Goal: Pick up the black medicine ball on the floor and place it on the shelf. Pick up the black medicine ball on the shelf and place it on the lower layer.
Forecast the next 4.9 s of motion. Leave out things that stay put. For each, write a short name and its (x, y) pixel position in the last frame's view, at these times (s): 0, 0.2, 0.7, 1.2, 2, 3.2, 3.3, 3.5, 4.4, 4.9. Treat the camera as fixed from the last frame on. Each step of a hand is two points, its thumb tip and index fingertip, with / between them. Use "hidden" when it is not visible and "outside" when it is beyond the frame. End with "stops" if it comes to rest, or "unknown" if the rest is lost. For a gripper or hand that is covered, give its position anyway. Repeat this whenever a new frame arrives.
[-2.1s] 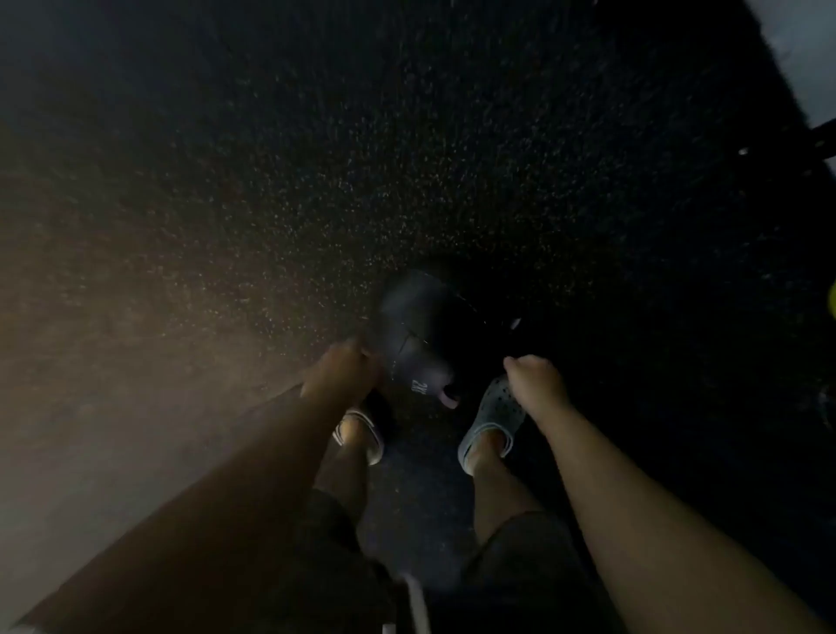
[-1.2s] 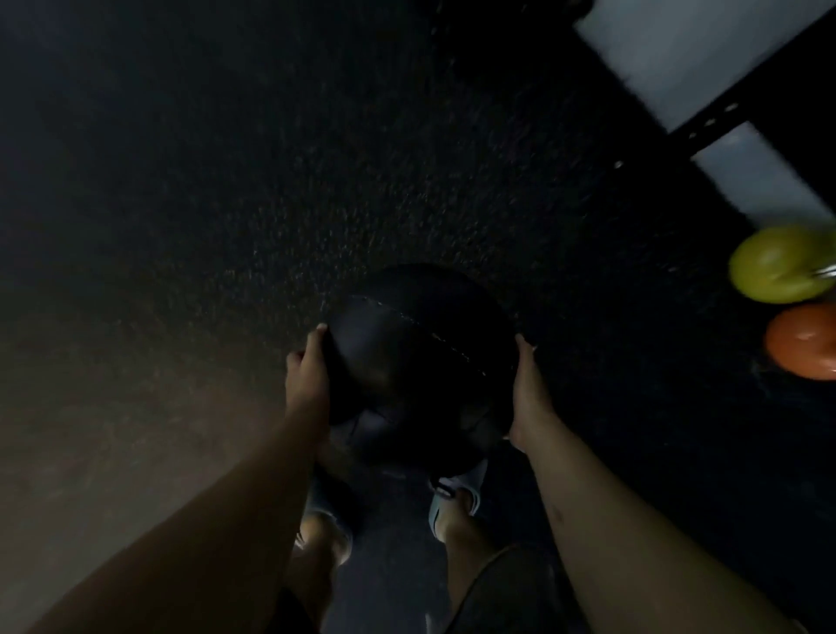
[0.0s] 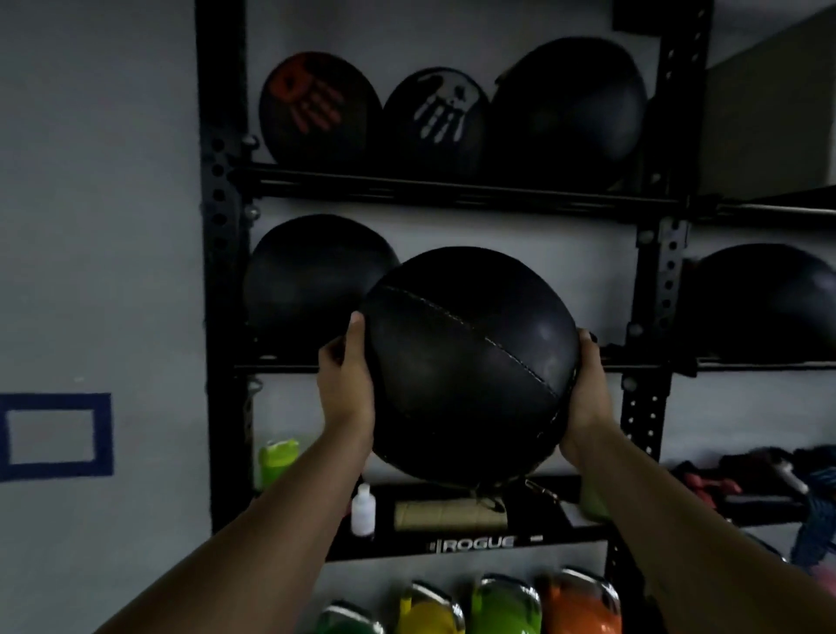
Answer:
small black stitched 2KG medicine ball: (469, 366) (484, 333) (485, 283) (491, 296) (524, 299) stops
large black 4KG medicine ball with orange tab: (568, 118) (568, 118) (568, 118) (568, 118) (568, 118) (562, 118) (564, 118) (568, 120) (646, 110) (674, 216)
left hand: (360, 313)/(363, 328) (392, 287)/(391, 297) (416, 258)/(410, 268) (455, 274)/(436, 265) (501, 219)/(493, 208) (572, 83)/(530, 79) (570, 82)/(534, 81) (571, 86)/(537, 84) (656, 72)/(598, 67) (678, 180)/(611, 185)
right hand: (575, 330)/(550, 343) (572, 308)/(550, 319) (544, 261)/(526, 270) (513, 266)/(510, 258) (556, 213)/(552, 211) (657, 102)/(620, 108) (658, 103)/(620, 107) (656, 106)/(624, 112) (764, 99)/(719, 103) (789, 193)/(758, 194)

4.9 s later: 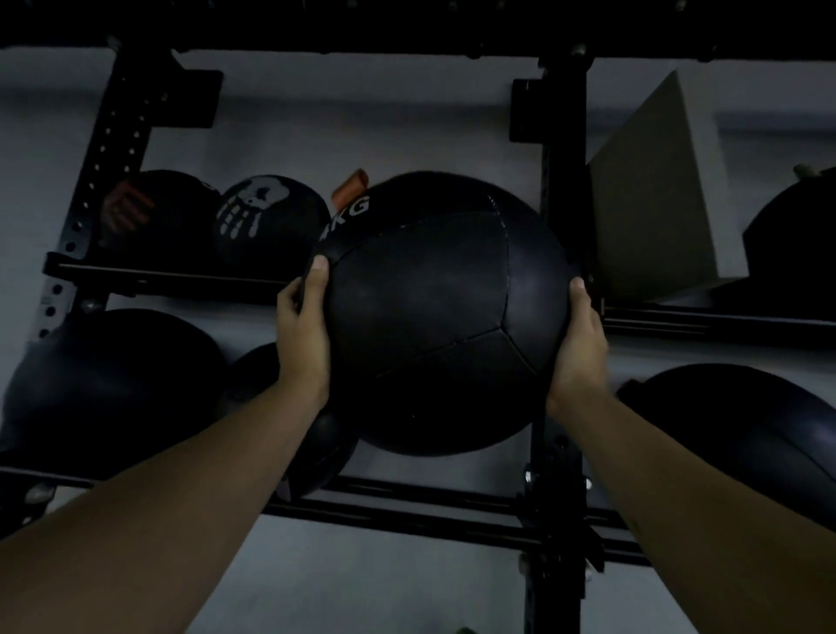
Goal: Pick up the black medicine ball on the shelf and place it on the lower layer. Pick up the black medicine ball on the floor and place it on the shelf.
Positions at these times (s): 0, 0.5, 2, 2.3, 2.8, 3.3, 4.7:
large black 4KG medicine ball with orange tab: (441, 314) (454, 381) (461, 403) (465, 411) stops
left hand: (321, 259)/(319, 271) (358, 337)/(351, 346) (399, 398)/(379, 376) (414, 554)/(397, 498) outside unknown
right hand: (571, 281)/(551, 285) (557, 350)/(542, 354) (506, 414)/(523, 391) (501, 572)/(512, 541) unknown

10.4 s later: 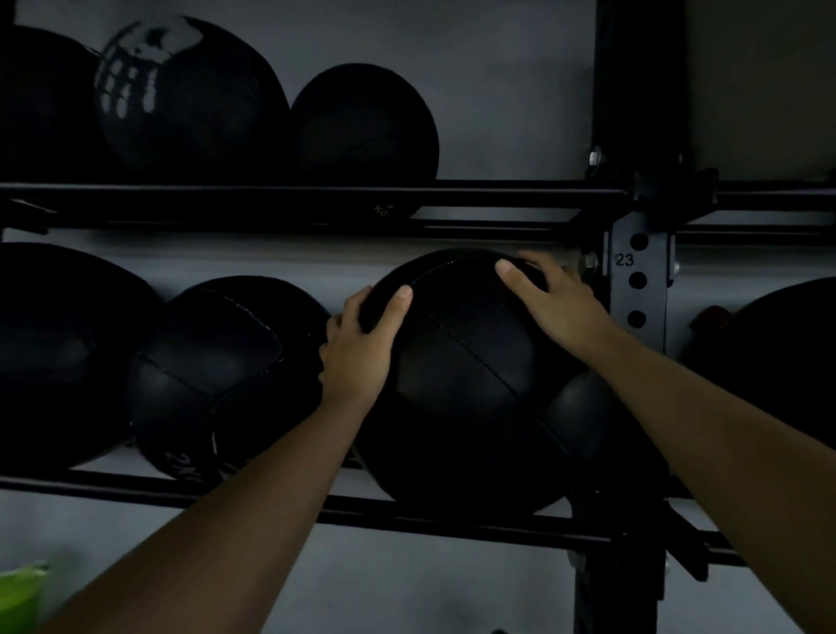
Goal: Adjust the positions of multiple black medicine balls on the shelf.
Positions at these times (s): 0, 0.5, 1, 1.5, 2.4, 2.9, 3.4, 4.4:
small black stitched 2KG medicine ball: (232, 379) (232, 379) (232, 379) (208, 386) (209, 371) (226, 382) (206, 383) (212, 383)
left hand: (405, 287)/(379, 280) (426, 288)/(400, 266) (416, 288)/(398, 270) (219, 289)/(221, 268) (159, 283)/(182, 298) (188, 277)/(204, 303) (143, 328)/(158, 319) (153, 318)/(162, 291)
right hand: (501, 262)/(512, 251) (523, 276)/(529, 259) (504, 270)/(515, 258) (283, 279)/(312, 283) (233, 290)/(278, 288) (239, 273)/(282, 292) (241, 315)/(272, 317) (213, 297)/(258, 279)

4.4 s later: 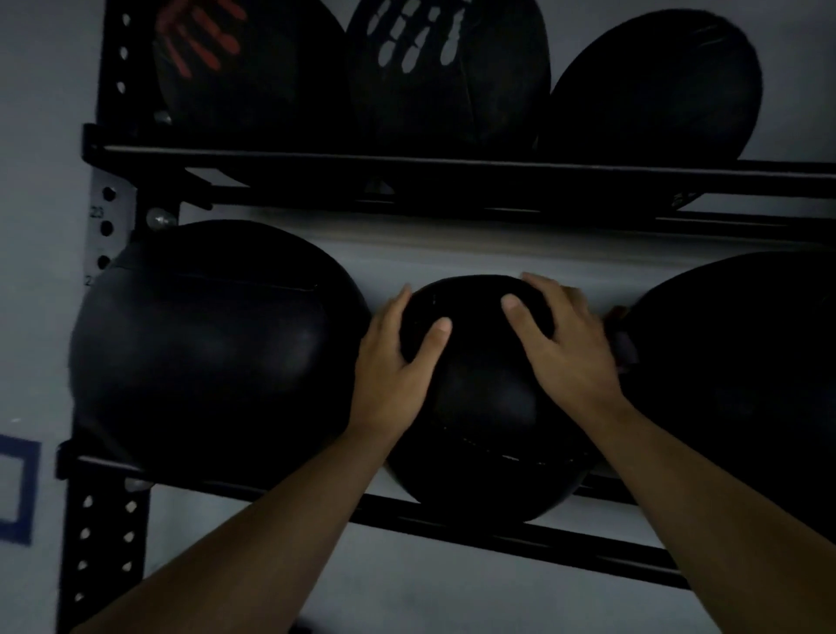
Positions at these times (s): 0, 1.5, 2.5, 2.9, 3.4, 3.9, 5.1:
small black ribbed rubber medicine ball: (653, 111) (653, 111) (653, 111) (653, 111) (653, 111) (653, 111) (665, 98)
left hand: (445, 321)/(420, 285) (447, 310)/(418, 292) (105, 250)/(126, 245) (119, 261)/(122, 254) (334, 238)/(343, 247) (574, 92)/(559, 99) (683, 4)/(616, 23)
right hand: (514, 298)/(524, 275) (502, 299)/(503, 277) (190, 262)/(276, 234) (197, 267)/(276, 238) (402, 224)/(403, 230) (727, 102)/(711, 121) outside/(704, 59)

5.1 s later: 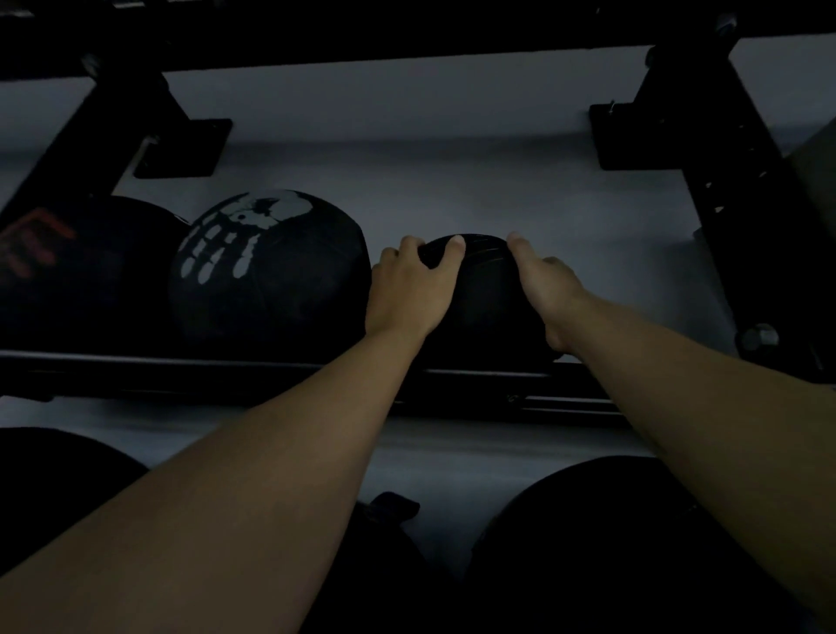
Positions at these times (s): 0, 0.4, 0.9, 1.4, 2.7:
left hand: (459, 233)/(428, 243) (402, 232)/(386, 226) (230, 220)/(215, 206) (197, 221)/(206, 202) (1, 259)/(14, 215)
right hand: (507, 230)/(521, 269) (473, 224)/(482, 240) (249, 222)/(275, 193) (247, 220)/(270, 196) (23, 255)/(79, 216)

